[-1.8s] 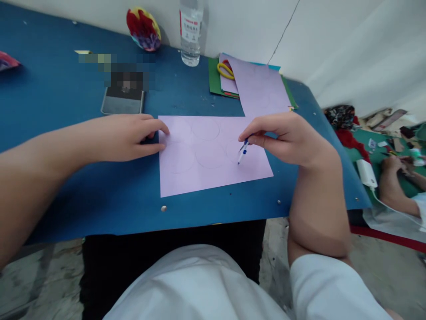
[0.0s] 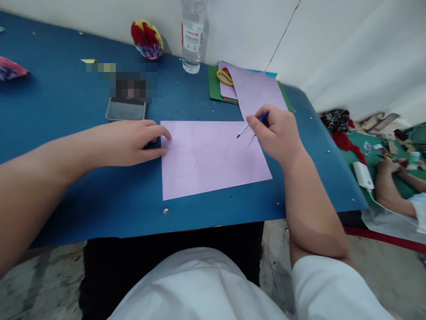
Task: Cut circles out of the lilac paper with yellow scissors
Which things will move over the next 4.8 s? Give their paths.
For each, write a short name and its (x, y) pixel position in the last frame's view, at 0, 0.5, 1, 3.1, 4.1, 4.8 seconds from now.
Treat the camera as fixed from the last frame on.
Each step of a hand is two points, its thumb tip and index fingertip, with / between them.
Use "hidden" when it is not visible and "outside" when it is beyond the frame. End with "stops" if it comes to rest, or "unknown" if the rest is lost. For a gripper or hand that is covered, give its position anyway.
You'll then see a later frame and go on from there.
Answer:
blue and white drawing compass: (252, 127) (271, 126) hidden hidden (269, 124) (269, 124)
scissors with yellow and red handles: (226, 78) (226, 78) (226, 78) (216, 64) (173, 112) (182, 124)
left hand: (163, 149)/(168, 142) (164, 150)/(167, 141) (163, 149)/(167, 141) (161, 153)/(166, 146) (176, 135)/(183, 136) (190, 148)/(195, 128)
right hand: (243, 118)/(253, 128) (262, 106)/(266, 123) unknown

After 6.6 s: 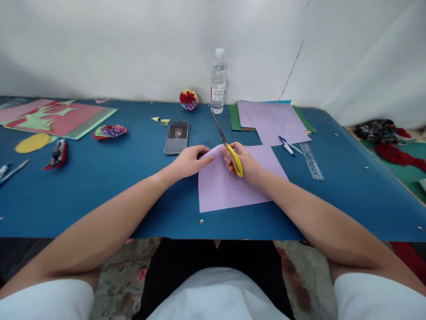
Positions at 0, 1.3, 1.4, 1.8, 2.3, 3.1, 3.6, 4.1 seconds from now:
lilac paper with drawn circles: (238, 183) (223, 224) (224, 224) (223, 190) (223, 158) (225, 154) (226, 163) (231, 176)
scissors with yellow and red handles: (227, 147) (240, 142) (240, 142) (240, 140) (248, 130) (252, 150) (251, 156) (250, 156)
left hand: (215, 156)/(210, 157) (202, 211)/(201, 215) (204, 211)/(204, 214) (203, 186)/(205, 186) (212, 165)/(210, 160) (219, 175)/(216, 172) (220, 191)/(204, 190) (217, 195)/(218, 199)
right hand: (216, 148)/(229, 151) (233, 135)/(239, 146) (233, 135)/(238, 147) (238, 131)/(238, 152) (260, 111)/(238, 145) (257, 146)/(242, 165) (257, 154)/(241, 170) (257, 154)/(241, 173)

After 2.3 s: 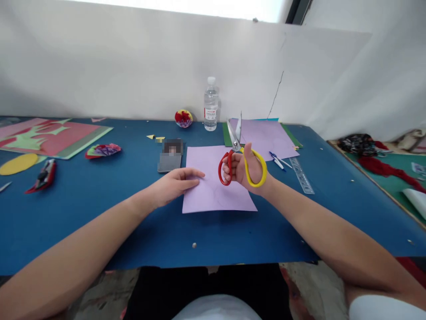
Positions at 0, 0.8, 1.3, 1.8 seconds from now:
lilac paper with drawn circles: (214, 180) (217, 176) (220, 184) (225, 196)
scissors with yellow and red handles: (239, 151) (244, 169) (243, 175) (242, 176)
left hand: (206, 184)/(204, 178) (213, 195)/(210, 191) (214, 212)/(198, 211) (211, 216)/(212, 219)
right hand: (248, 136)/(231, 164) (248, 166)/(236, 183) (248, 174)/(234, 189) (247, 174)/(234, 192)

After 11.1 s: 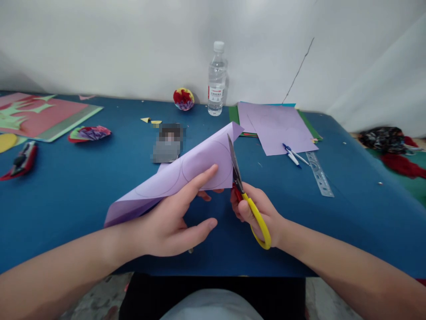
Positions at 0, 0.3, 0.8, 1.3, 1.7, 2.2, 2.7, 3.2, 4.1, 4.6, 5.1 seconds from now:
lilac paper with drawn circles: hidden (180, 173) (179, 171) (176, 169) (175, 168) (172, 166) (170, 165) (168, 165) (168, 158) (165, 163) (171, 162)
right hand: (237, 200)/(235, 207) (237, 201)/(236, 207) (237, 202)/(237, 208) (235, 205)/(237, 209) (234, 205)/(237, 209) (231, 206)/(240, 209) (231, 205)/(238, 210) (231, 206)/(240, 210) (227, 207)/(241, 210) (230, 208)/(239, 210) (235, 209)/(232, 208)

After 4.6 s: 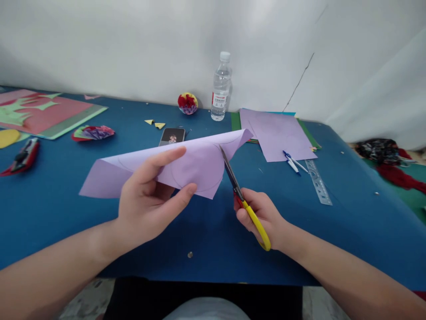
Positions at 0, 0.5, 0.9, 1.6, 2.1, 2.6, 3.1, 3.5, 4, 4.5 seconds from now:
lilac paper with drawn circles: (172, 164) (177, 164) (179, 162) (181, 152) stops
left hand: (197, 186)/(186, 150) (199, 192)/(188, 147) (197, 192)/(182, 142) (197, 189)/(200, 159) (197, 185)/(197, 157) (198, 191)/(199, 159) (198, 192)/(200, 159) (195, 190)/(202, 161) (196, 189)/(199, 157) (197, 190)/(204, 163)
right hand: (233, 211)/(240, 214) (237, 213)/(233, 212) (241, 216)/(233, 217) (240, 217)/(233, 215) (240, 218)/(230, 215) (243, 218)/(226, 212) (242, 217)/(227, 213) (241, 218)/(228, 213) stops

